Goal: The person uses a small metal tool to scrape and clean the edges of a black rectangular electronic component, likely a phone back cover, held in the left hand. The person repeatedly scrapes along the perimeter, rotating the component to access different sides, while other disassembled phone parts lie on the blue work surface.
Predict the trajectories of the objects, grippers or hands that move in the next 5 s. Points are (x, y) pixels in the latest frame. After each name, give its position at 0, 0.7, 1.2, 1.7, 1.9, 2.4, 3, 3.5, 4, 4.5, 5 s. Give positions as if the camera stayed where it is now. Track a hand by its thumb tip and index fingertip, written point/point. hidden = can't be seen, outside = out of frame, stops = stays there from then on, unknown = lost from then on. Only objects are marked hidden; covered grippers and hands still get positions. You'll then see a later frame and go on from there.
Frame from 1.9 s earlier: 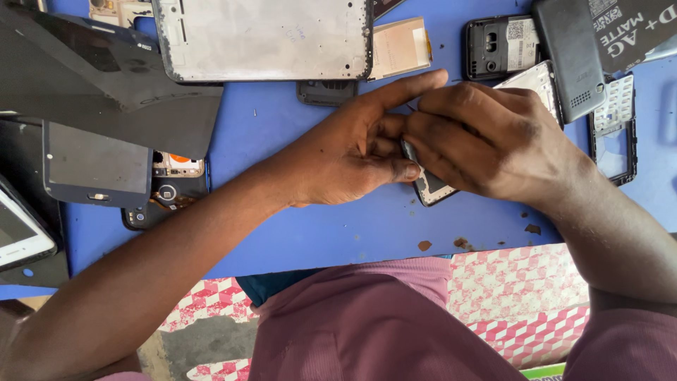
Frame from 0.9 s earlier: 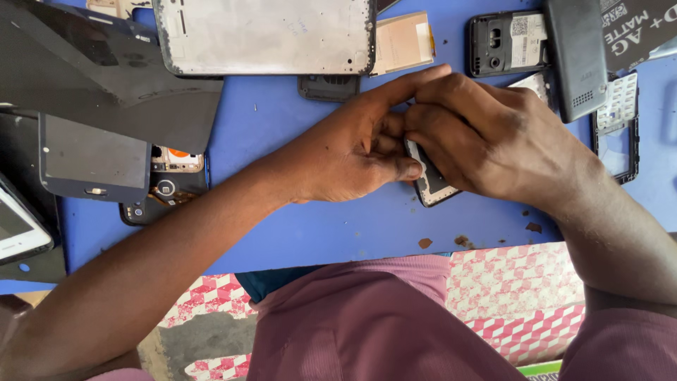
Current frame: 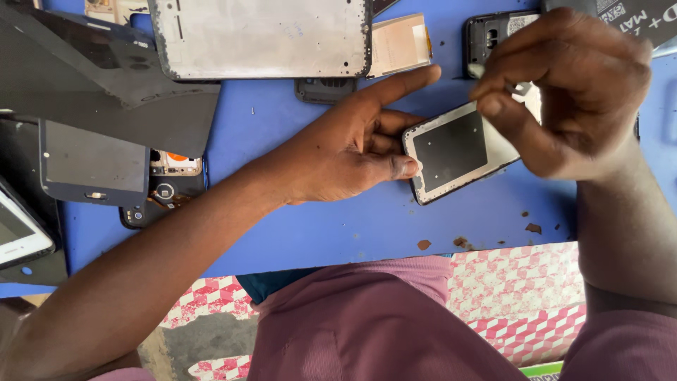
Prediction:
left hand: (414, 166)/(438, 68) (424, 157)/(447, 105) (426, 160)/(450, 108) (427, 161)/(450, 106) (424, 162)/(451, 105) (426, 161)/(451, 107) (424, 161)/(450, 110) (422, 161)/(448, 108) (426, 158)/(449, 107) stops
right hand: (483, 89)/(486, 82) (455, 119)/(461, 107) (451, 120)/(451, 113) (447, 114)/(448, 118) (449, 116)/(450, 120) (450, 113)/(460, 117) (441, 114)/(449, 119) (450, 110)/(459, 116) (453, 109)/(452, 114) (447, 106)/(454, 103) (448, 105)/(453, 97)

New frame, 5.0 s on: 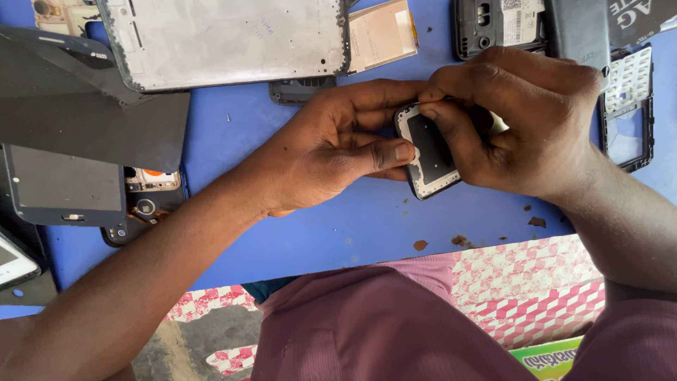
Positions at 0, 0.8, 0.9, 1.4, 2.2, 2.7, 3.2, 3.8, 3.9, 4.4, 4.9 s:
left hand: (411, 149)/(435, 96) (414, 149)/(436, 103) (413, 150)/(439, 105) (413, 155)/(436, 105) (413, 163)/(435, 97) (419, 184)/(442, 100) (417, 180)/(445, 104) (415, 181)/(439, 105) (414, 181)/(438, 105) (414, 184)/(438, 109) (413, 182)/(438, 110)
right hand: (435, 94)/(439, 85) (429, 96)/(427, 90) (430, 97)/(428, 90) (432, 99)/(430, 90) (430, 108)/(437, 92) (443, 129)/(451, 125) (432, 134)/(445, 137) (421, 135)/(434, 129) (421, 136)/(434, 130) (416, 138)/(432, 134) (412, 140)/(429, 140)

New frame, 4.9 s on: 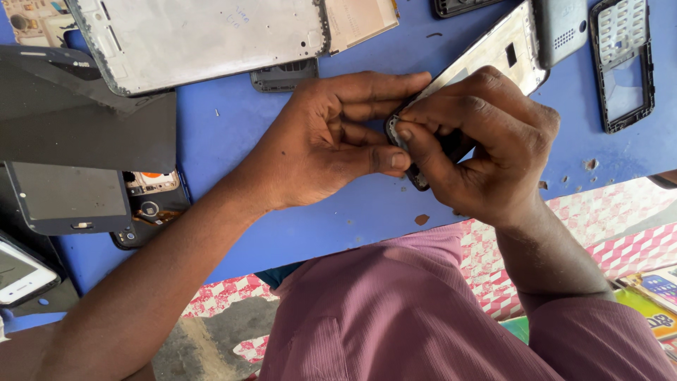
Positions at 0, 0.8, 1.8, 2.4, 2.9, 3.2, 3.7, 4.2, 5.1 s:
right hand: (399, 117)/(417, 116) (406, 116)/(420, 112) (411, 117)/(424, 114) (409, 116)/(420, 113) (411, 114)/(421, 112) stops

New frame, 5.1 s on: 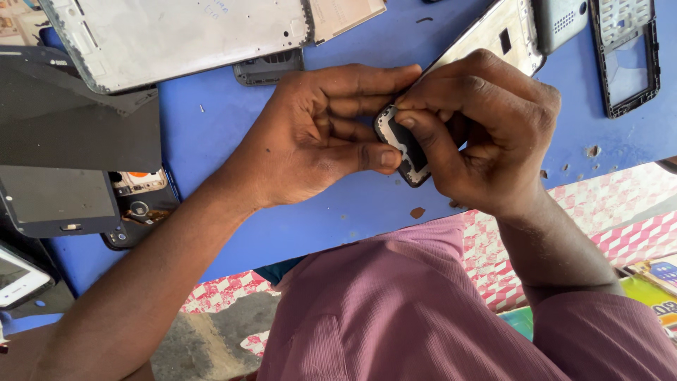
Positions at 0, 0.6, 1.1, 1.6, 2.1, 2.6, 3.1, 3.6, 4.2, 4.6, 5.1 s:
right hand: (408, 100)/(412, 101) (419, 100)/(424, 101) (405, 102)/(412, 104) (392, 120)/(401, 112) (390, 116)/(397, 110) (398, 113)/(399, 102) (391, 111)/(397, 104) (388, 113)/(394, 105) (388, 121)/(393, 114) (394, 127)/(397, 123) (391, 127)/(395, 118)

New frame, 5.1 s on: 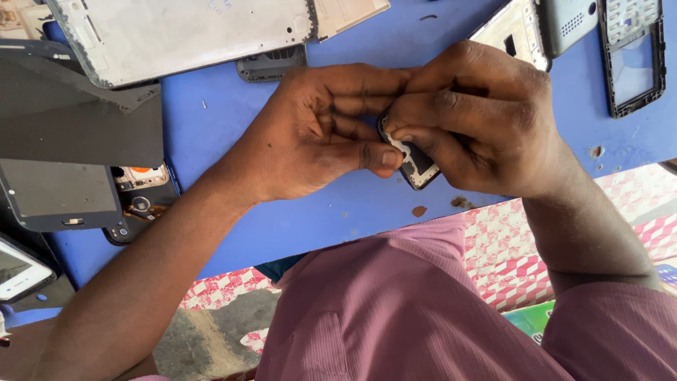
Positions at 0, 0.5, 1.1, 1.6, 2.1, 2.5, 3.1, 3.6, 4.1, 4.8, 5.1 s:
black and silver phone frame: (468, 91) (469, 92) (469, 93) (469, 93) (468, 94) (468, 95) (469, 95) (469, 96) (470, 98) (473, 69) (458, 55)
small metal scraping blade: (401, 146) hidden hidden hidden hidden hidden hidden hidden hidden hidden (372, 72)
left hand: (395, 157)/(418, 83) (394, 154)/(416, 81) (392, 156)/(415, 84) (393, 156)/(413, 80) (393, 156)/(414, 84) (393, 158)/(415, 86) (391, 159)/(416, 88) (390, 156)/(410, 85) (391, 160)/(412, 83) (372, 70)/(403, 36) (365, 45)/(402, 22)
right hand: (393, 125)/(397, 116) (391, 124)/(398, 113) (391, 123)/(395, 114) (393, 125)/(398, 112) (392, 126)/(398, 113) (393, 129)/(396, 120) (394, 128)/(398, 118) (394, 127)/(398, 117) (397, 130)/(400, 124) (437, 82)/(416, 76) (405, 70)/(388, 66)

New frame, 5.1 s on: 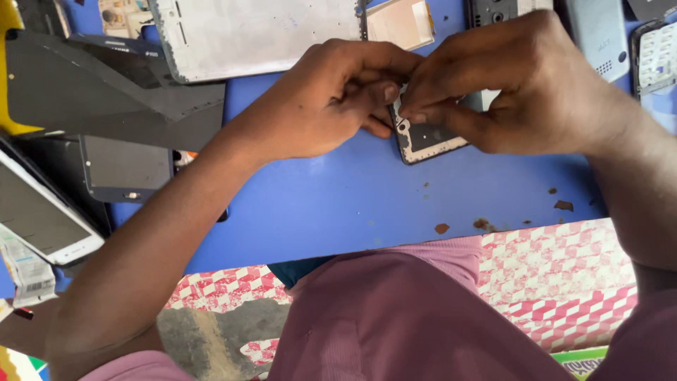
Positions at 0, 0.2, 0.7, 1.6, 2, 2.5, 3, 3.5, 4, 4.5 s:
left hand: (395, 87)/(429, 71) (394, 88)/(428, 72) (390, 81)/(426, 70) (396, 87)/(422, 75) (396, 88)/(423, 76) (389, 87)/(419, 77) (389, 87)/(417, 78) stops
right hand: (429, 110)/(414, 106) (427, 108)/(420, 99) (415, 105)/(411, 94) (421, 99)/(415, 99) (414, 107)/(409, 100) (409, 108)/(406, 94) (412, 106)/(407, 93) (412, 106)/(406, 94) (413, 107)/(409, 97) (413, 111)/(408, 101)

